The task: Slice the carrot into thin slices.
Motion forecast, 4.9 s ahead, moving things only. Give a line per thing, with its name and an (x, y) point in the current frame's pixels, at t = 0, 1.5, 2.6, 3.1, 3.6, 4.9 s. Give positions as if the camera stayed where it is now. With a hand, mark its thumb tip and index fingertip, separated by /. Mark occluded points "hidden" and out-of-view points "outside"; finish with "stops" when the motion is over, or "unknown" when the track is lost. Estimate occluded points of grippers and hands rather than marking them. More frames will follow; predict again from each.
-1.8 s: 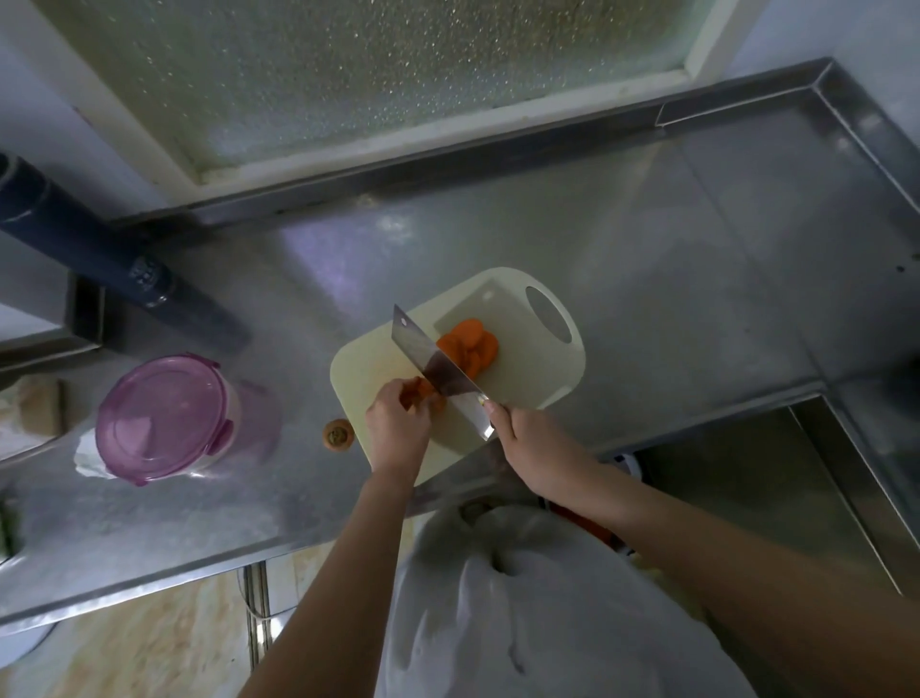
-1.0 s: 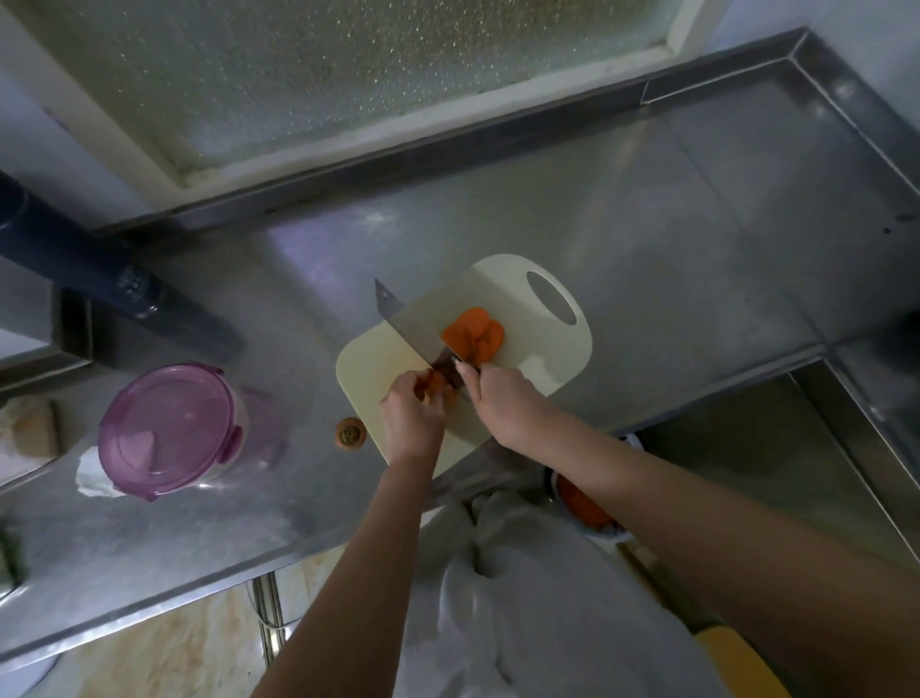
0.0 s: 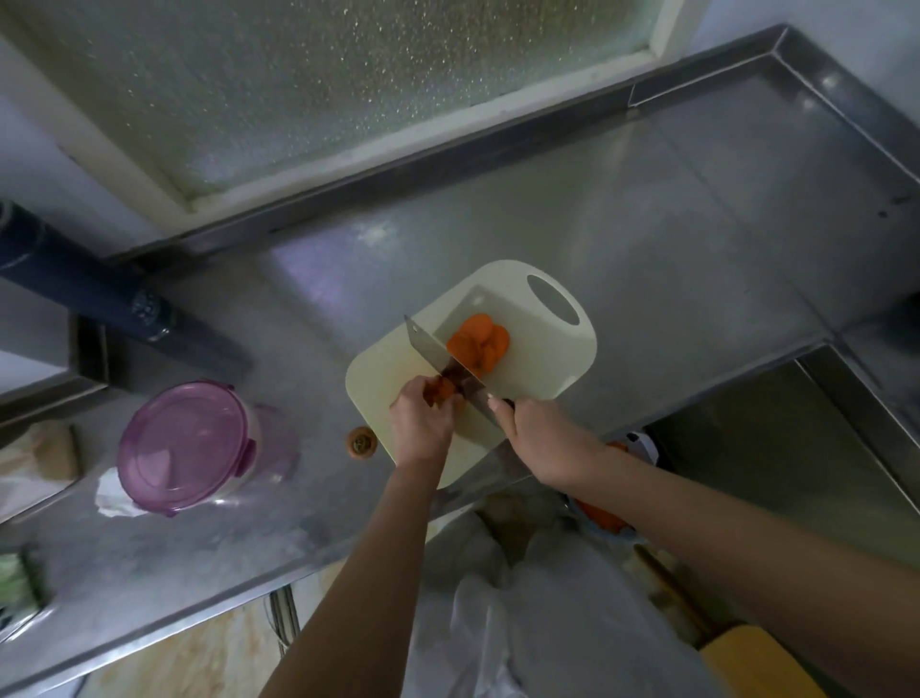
steel cleaver with black handle: (457, 374) (468, 383) (455, 353) (456, 360) (449, 352) (426, 345)
right hand: (488, 394)/(506, 435) (511, 396)/(513, 432) (490, 379)/(509, 410) (490, 384)/(505, 414) (479, 381)/(498, 411) (452, 363)/(472, 392)

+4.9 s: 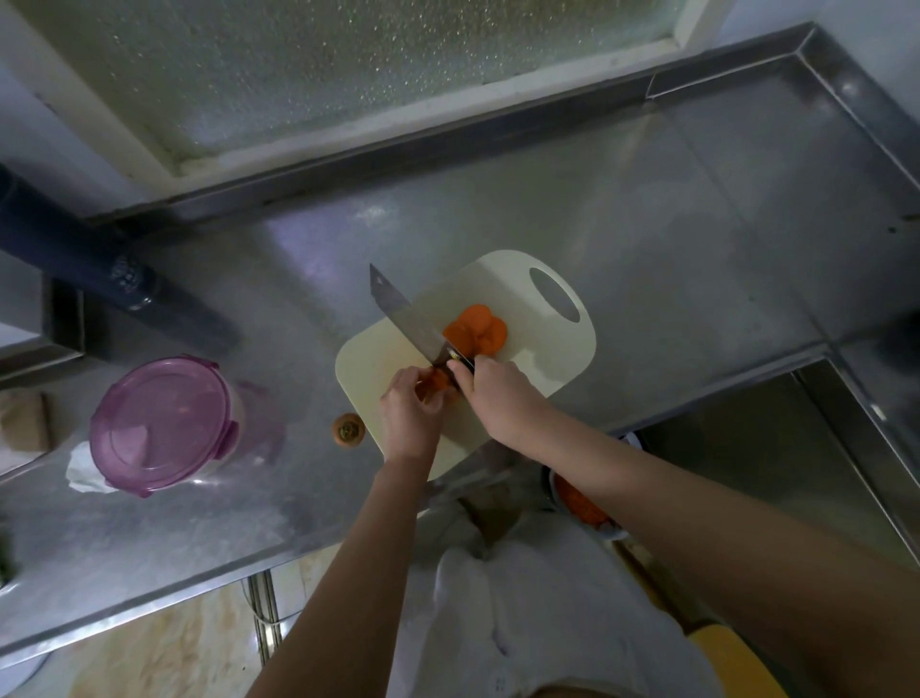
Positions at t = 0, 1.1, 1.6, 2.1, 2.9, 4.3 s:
steel cleaver with black handle: (423, 335) (424, 334) (442, 357) (415, 342) (422, 347) (471, 322)
orange carrot piece: (430, 383) (432, 380) (430, 380) (422, 378) (422, 389) (416, 359)
left hand: (440, 384)/(432, 375) (443, 383)/(432, 369) (439, 382)/(427, 369) (433, 380)/(428, 372) (438, 388)/(425, 366) (396, 356)/(402, 335)
right hand: (449, 356)/(467, 387) (445, 357)/(466, 392) (470, 387)/(492, 424) (438, 371)/(455, 389) (448, 380)/(463, 401) (502, 366)/(519, 399)

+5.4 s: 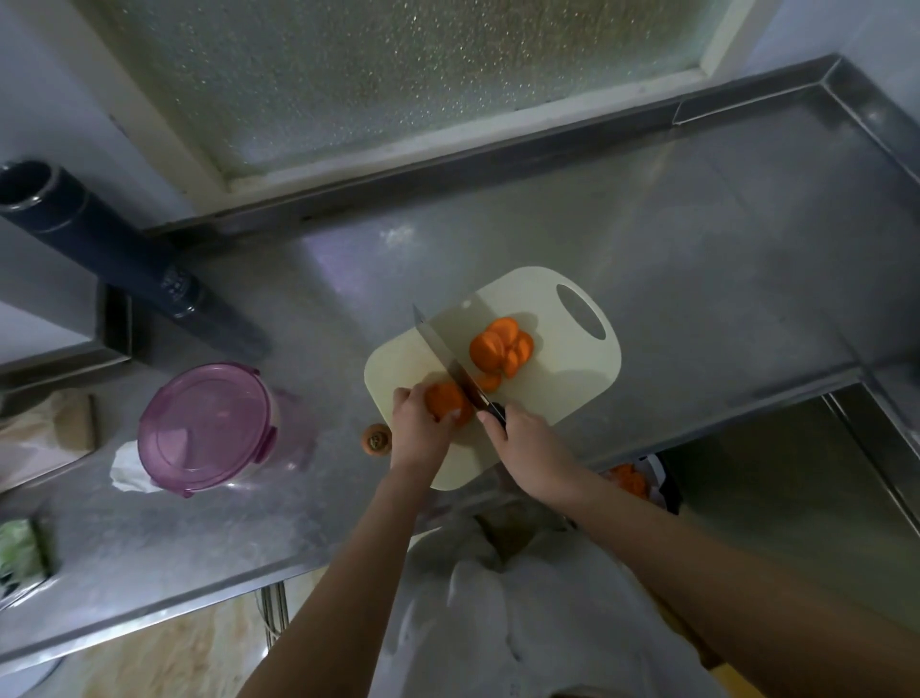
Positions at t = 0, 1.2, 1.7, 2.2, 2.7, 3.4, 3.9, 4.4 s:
steel cleaver with black handle: (457, 373) (461, 386) (448, 383) (452, 365) (459, 383) (441, 384) (434, 364) (452, 374)
left hand: (455, 406)/(430, 378) (451, 403)/(430, 396) (451, 408)/(434, 396) (450, 406)/(431, 398) (451, 407)/(432, 399) (450, 408)/(436, 399) (450, 408)/(432, 402) (450, 407)/(429, 402)
right hand: (480, 411)/(490, 430) (495, 403)/(508, 442) (474, 406)/(488, 432) (486, 389)/(494, 424) (495, 408)/(505, 440) (466, 411)/(484, 434) (466, 388)/(478, 416) (486, 417)/(501, 430)

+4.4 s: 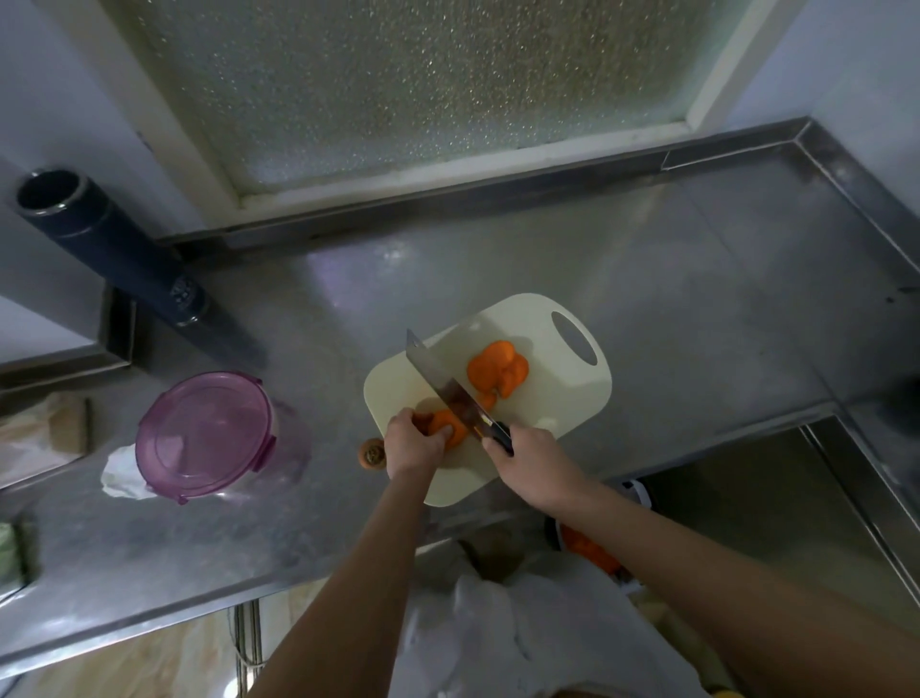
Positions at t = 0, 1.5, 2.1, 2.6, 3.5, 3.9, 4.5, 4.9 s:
steel cleaver with black handle: (451, 391) (432, 383) (449, 406) (453, 424) (429, 407) (443, 400) (446, 428) (432, 423)
orange carrot piece: (441, 426) (437, 426) (441, 446) stops
left hand: (446, 425)/(426, 419) (448, 424)/(427, 418) (451, 446)/(428, 437) (441, 445)/(428, 439) (441, 448)/(430, 442) (439, 445)/(424, 438) (437, 448)/(429, 442) (434, 454)/(435, 448)
right hand: (482, 434)/(496, 448) (459, 422)/(473, 435) (480, 455)/(497, 474) (485, 470)/(497, 481) (457, 449)/(469, 457) (471, 446)/(486, 468) (479, 472)/(490, 482) (462, 468)/(471, 472)

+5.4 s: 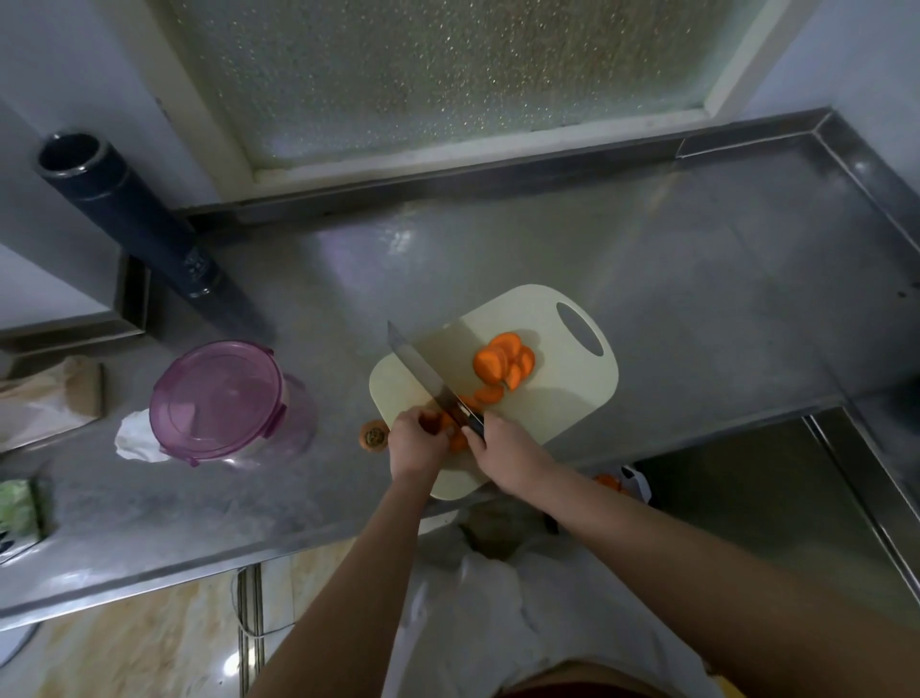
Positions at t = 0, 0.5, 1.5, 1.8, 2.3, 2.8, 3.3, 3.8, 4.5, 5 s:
steel cleaver with black handle: (433, 383) (444, 374) (440, 400) (436, 392) (435, 373) (452, 401) (449, 410) (435, 400) (433, 379) (452, 402)
right hand: (461, 425)/(472, 435) (471, 417)/(485, 432) (470, 446)/(479, 455) (467, 439)/(476, 442) (465, 413)/(479, 425) (484, 446)/(498, 461) (479, 452)/(490, 464) (463, 445)/(470, 451) (463, 421)/(476, 429) (486, 445)/(499, 457)

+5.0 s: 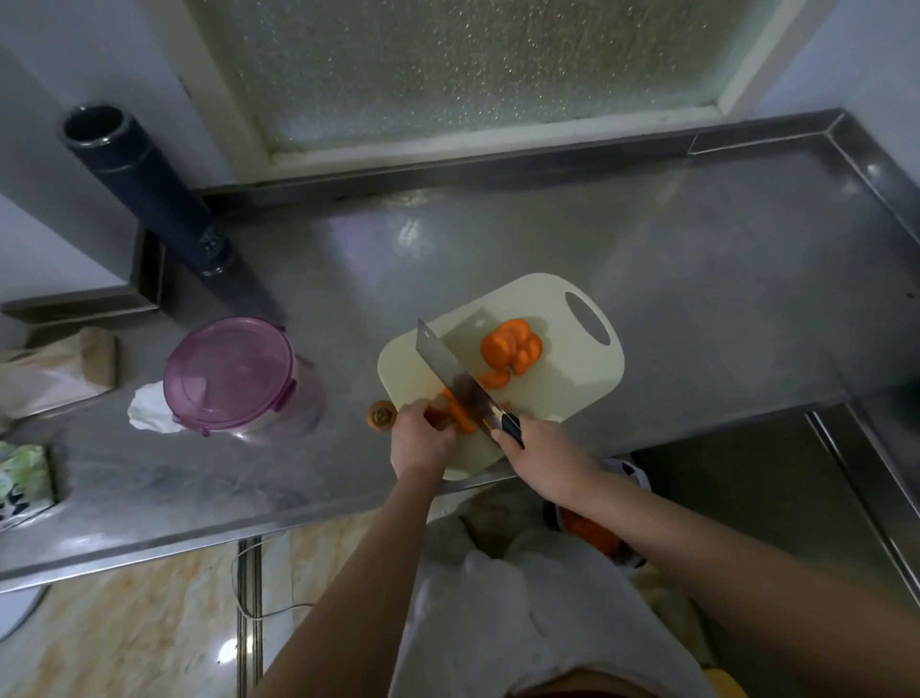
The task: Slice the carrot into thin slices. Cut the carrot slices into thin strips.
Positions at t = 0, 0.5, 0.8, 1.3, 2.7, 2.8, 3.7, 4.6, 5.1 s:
steel cleaver with black handle: (460, 383) (460, 392) (460, 396) (448, 391) (445, 396) (444, 395) (482, 352) (478, 420) (492, 434)
orange carrot piece: (448, 412) (448, 413) (446, 415) (450, 418) (445, 426) (446, 425) (461, 402) (473, 388) (477, 391)
left hand: (453, 421)/(444, 414) (453, 415)/(440, 412) (448, 414)/(441, 409) (444, 419)/(433, 413) (447, 433)/(439, 428) (447, 437)/(436, 428) (478, 390)/(457, 400) (459, 344)/(452, 324) (487, 394)/(488, 394)
right hand: (493, 426)/(504, 439) (493, 435)/(504, 446) (490, 437)/(500, 446) (478, 438)/(482, 443) (472, 437)/(483, 443) (469, 436)/(478, 435) (515, 378)/(525, 417) (524, 446)/(527, 420) (532, 457)/(530, 421)

